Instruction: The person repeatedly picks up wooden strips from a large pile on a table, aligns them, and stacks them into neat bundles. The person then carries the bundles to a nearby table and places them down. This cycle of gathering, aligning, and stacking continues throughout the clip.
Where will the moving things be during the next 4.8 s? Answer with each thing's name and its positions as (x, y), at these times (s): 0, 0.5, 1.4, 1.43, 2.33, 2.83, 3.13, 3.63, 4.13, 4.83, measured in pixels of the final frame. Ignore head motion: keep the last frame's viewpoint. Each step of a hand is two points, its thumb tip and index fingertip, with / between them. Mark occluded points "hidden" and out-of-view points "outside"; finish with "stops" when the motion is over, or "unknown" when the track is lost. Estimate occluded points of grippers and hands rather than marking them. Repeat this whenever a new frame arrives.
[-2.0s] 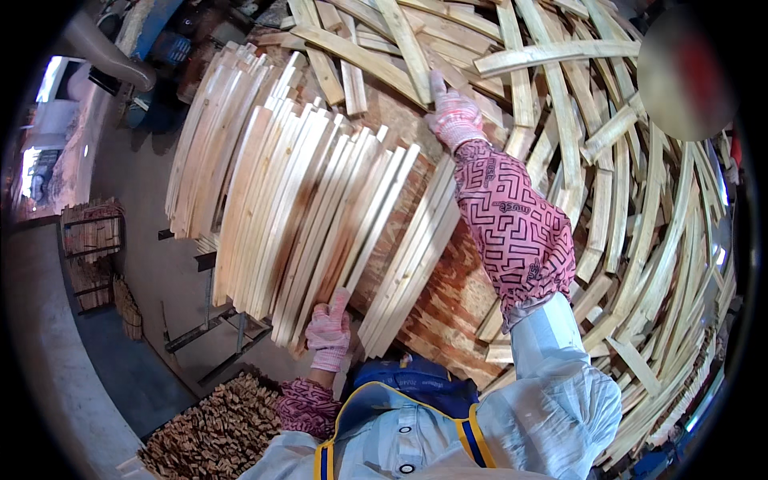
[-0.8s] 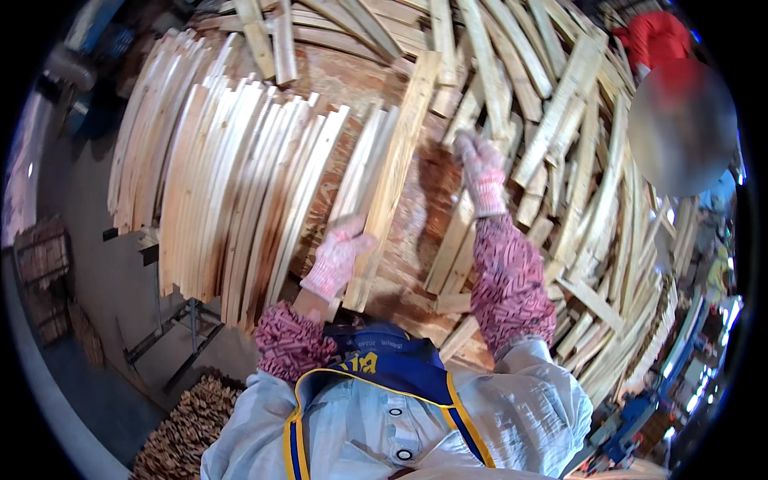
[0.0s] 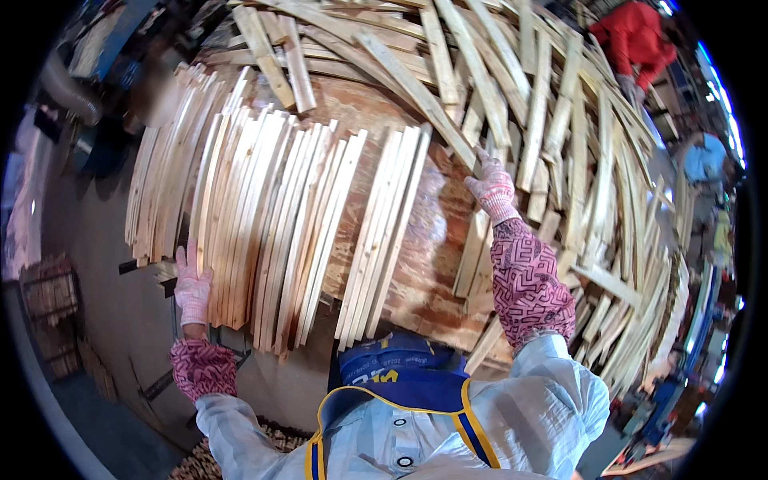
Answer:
wooden strip: (418, 98) (661, 283) hidden hidden hidden hidden hidden hidden hidden hidden
wooden strip: hidden hidden (416, 103) (422, 110) (237, 195) hidden hidden hidden hidden hidden
wooden strip: hidden hidden (529, 105) (529, 105) (483, 58) (368, 185) (340, 212) (340, 226) (334, 239) (334, 239)
wooden strip: hidden (364, 59) (364, 59) (364, 59) (364, 59) (364, 59) (364, 59) (364, 59) (512, 137) (435, 278)
left hand: (203, 274)/(187, 241) (215, 254)/(199, 226) (423, 248)/(401, 214) (436, 236)/(413, 202) (247, 285)/(227, 249) (367, 295)/(330, 256) (311, 246)/(310, 218) (320, 307)/(312, 298) (374, 301)/(348, 267) (394, 282)/(375, 245)
right hand: (467, 180)/(478, 147) (604, 337)/(624, 336) (475, 165)/(475, 156) (481, 181)/(478, 174) (490, 132)/(489, 118) (352, 242)/(356, 226) (369, 252)/(363, 230) (435, 145)/(442, 132) (448, 155)/(455, 148) (402, 291)/(418, 275)

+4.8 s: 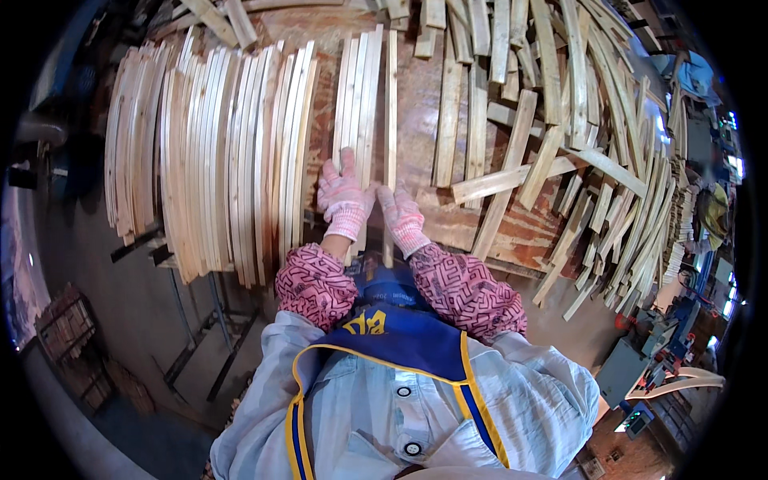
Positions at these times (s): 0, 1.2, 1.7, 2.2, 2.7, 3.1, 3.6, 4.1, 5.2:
wooden strip: (391, 138) (349, 171) hidden hidden hidden hidden hidden hidden hidden
small bunch of wooden strips: hidden (366, 157) (400, 149) (385, 156) (404, 165) (406, 167) (399, 163) (411, 152) (187, 162)
wooden strip: hidden (331, 153) (349, 107) (345, 146) (327, 149) (313, 157) (311, 153) hidden hidden
pair of wooden strips: hidden (339, 164) (352, 163) (352, 163) (352, 163) (352, 163) (353, 156) (339, 159) (297, 151)
left hand: (372, 185)/(344, 150) (355, 249)/(335, 210) (376, 173)/(337, 145) (334, 175)/(337, 169) (334, 236)/(323, 221) (326, 239)/(321, 213) (361, 244)/(348, 221) (351, 252)/(327, 216) (209, 184)/(174, 163)
right hand: (381, 190)/(397, 174) (340, 199)/(380, 155) (393, 210)/(389, 203) (375, 207)/(381, 201) (406, 207)/(397, 205) (407, 210)/(396, 212) (398, 212)/(396, 209) (399, 215)/(404, 200) (206, 223)/(226, 191)

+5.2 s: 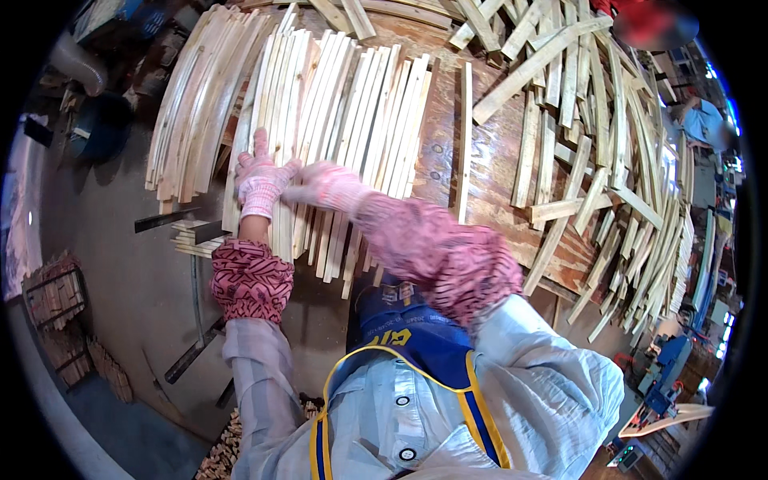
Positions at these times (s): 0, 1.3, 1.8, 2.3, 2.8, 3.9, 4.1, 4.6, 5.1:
wooden strip: (464, 144) (404, 185) hidden hidden hidden hidden hidden hidden hidden
small bundle of wooden strips: hidden (378, 176) (449, 146) (641, 154) (617, 162) (234, 197) (308, 110) (609, 109) (668, 174)
wooden strip: hidden hidden hidden hidden hidden (364, 139) (402, 98) (611, 128) hidden
left hand: (295, 162)/(256, 131) (365, 212)/(324, 177) (418, 170)/(463, 164) (629, 167)/(629, 178) (611, 183)/(597, 163) (306, 286)/(275, 260) (362, 231)/(334, 196) (578, 182)/(568, 140) (621, 177)/(612, 148)
right hand: (294, 199)/(314, 174) (397, 226)/(395, 213) (468, 251)/(470, 225) (607, 208)/(620, 192) (601, 198)/(595, 189) (331, 239)/(356, 202) (380, 251)/(404, 192) (568, 198)/(588, 184) (656, 226)/(645, 205)

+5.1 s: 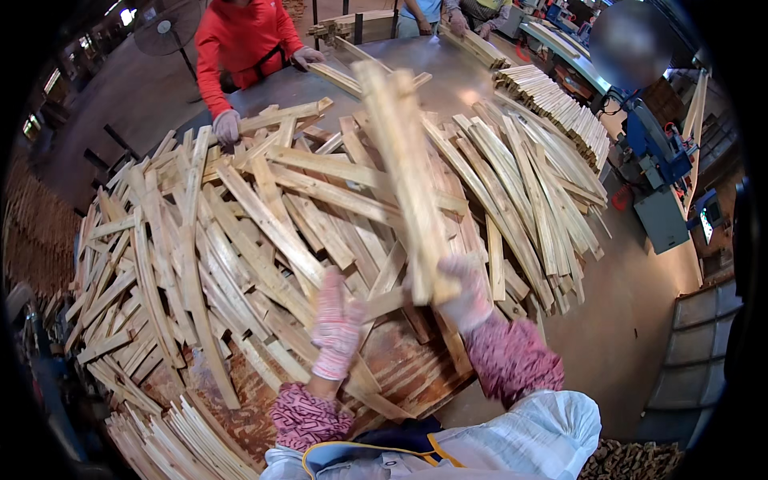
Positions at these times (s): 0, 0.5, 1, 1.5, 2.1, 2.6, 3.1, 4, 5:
small bundle of wooden strips: (408, 180) (480, 80) (440, 99) (430, 93) hidden hidden hidden hidden hidden
large bundle of wooden strips: (186, 446) (186, 446) (186, 446) (186, 446) (186, 446) (186, 446) (225, 458) (228, 453) (244, 472)
left hand: (355, 300)/(328, 273) (278, 321)/(251, 306) (260, 352)/(248, 333) (286, 341)/(261, 320) (301, 306)/(280, 292) (225, 444)/(210, 447) outside (210, 478)/(199, 476) outside
right hand: (452, 274)/(426, 253) (459, 83)/(463, 90) (442, 113)/(450, 117) (443, 114)/(451, 113) (422, 95)/(421, 86) (305, 325)/(294, 310) outside/(234, 471) (242, 456)/(242, 427) (258, 478)/(259, 441)

